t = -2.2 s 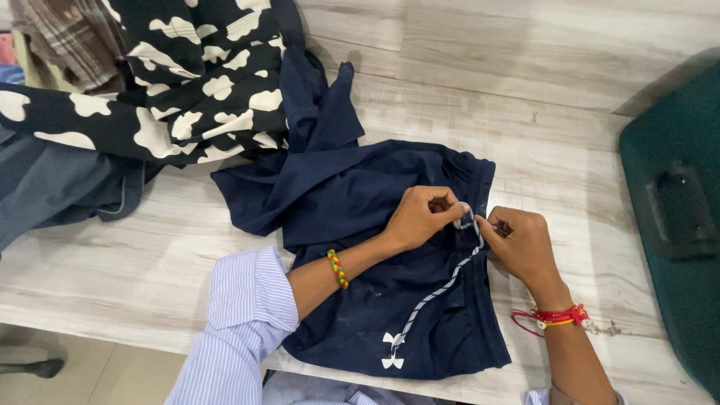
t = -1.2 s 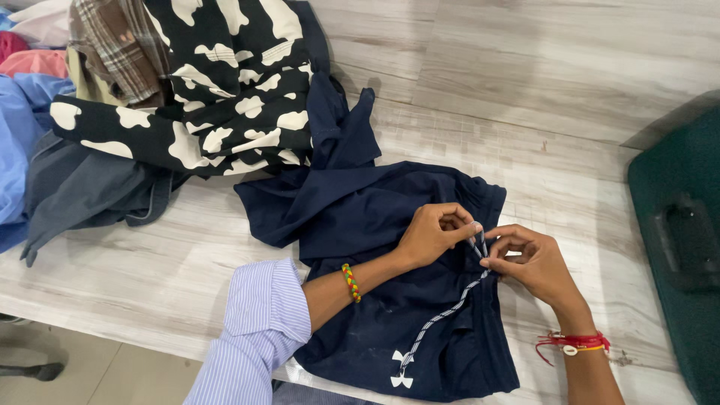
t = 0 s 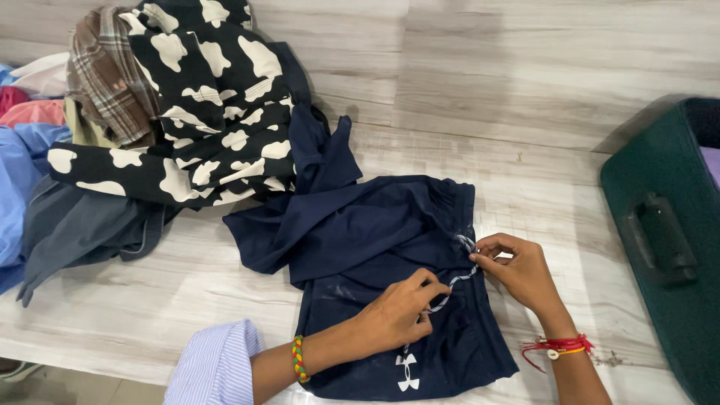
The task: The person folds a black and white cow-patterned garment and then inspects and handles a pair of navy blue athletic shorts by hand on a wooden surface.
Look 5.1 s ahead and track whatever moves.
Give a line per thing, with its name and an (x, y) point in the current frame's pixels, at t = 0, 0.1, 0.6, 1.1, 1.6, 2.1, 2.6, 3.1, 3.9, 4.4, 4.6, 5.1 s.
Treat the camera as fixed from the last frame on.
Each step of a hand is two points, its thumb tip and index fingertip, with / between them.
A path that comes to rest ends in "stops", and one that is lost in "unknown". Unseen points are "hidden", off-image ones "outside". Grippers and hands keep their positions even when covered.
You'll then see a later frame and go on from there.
left hand: (428, 322)/(445, 298) (424, 318)/(440, 293) (463, 351)/(463, 338) (453, 282)/(454, 271) (439, 271)/(438, 262) (441, 282)/(444, 263) (439, 276)/(449, 257) (439, 277)/(447, 261) (443, 268)/(443, 262) (445, 271)/(442, 266) (446, 269)/(438, 269) (448, 270)/(431, 278)
right hand: (474, 258)/(473, 249) (473, 258)/(473, 249) (472, 258)/(472, 249) (471, 260)/(471, 253) (472, 259)/(472, 251) (472, 260)/(472, 251) (472, 260)/(472, 251) (472, 260)/(472, 251) (471, 261)/(472, 251) (470, 261)/(470, 251) (469, 260)/(467, 251) (467, 260)/(458, 242)

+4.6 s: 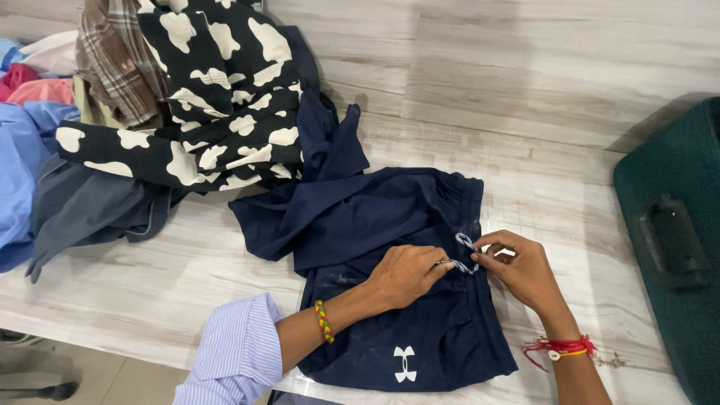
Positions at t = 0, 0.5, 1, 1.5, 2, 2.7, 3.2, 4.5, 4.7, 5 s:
navy blue drawstring athletic shorts: (389, 268) (390, 269) (389, 268) (388, 268) (389, 270) (389, 269) (388, 267) (379, 251) stops
left hand: (452, 267)/(443, 266) (453, 267)/(435, 275) (451, 267)/(434, 274) (456, 288)/(433, 282) (453, 269)/(430, 281) (453, 273)/(432, 282) (449, 249)/(445, 255) (436, 173)/(444, 176) (441, 190)/(447, 183) (450, 215)/(453, 185)
right hand: (475, 258)/(474, 248) (473, 258)/(465, 240) (476, 256)/(470, 248) (476, 256)/(473, 250) (474, 257)/(480, 251) (472, 254)/(481, 251) (482, 244)/(479, 235) (518, 158)/(534, 151) (513, 159)/(529, 152) (504, 160)/(523, 153)

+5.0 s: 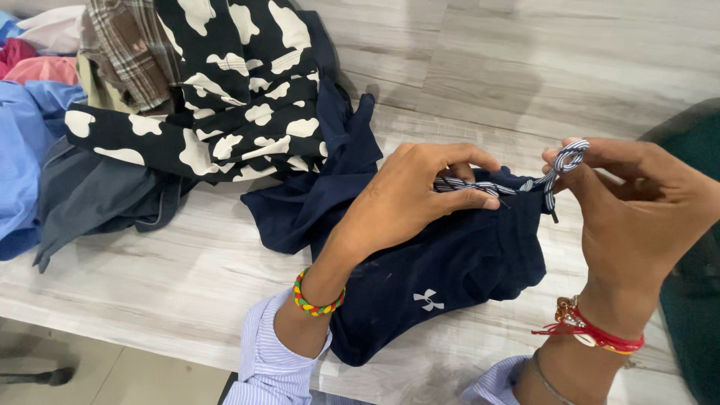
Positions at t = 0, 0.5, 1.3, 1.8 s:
left hand: (491, 199)/(493, 170) (510, 194)/(499, 181) (508, 193)/(468, 201) (502, 174)/(480, 201)
right hand: (555, 144)/(575, 136) (554, 144)/(572, 135) (553, 149)/(563, 138) (545, 147)/(556, 136)

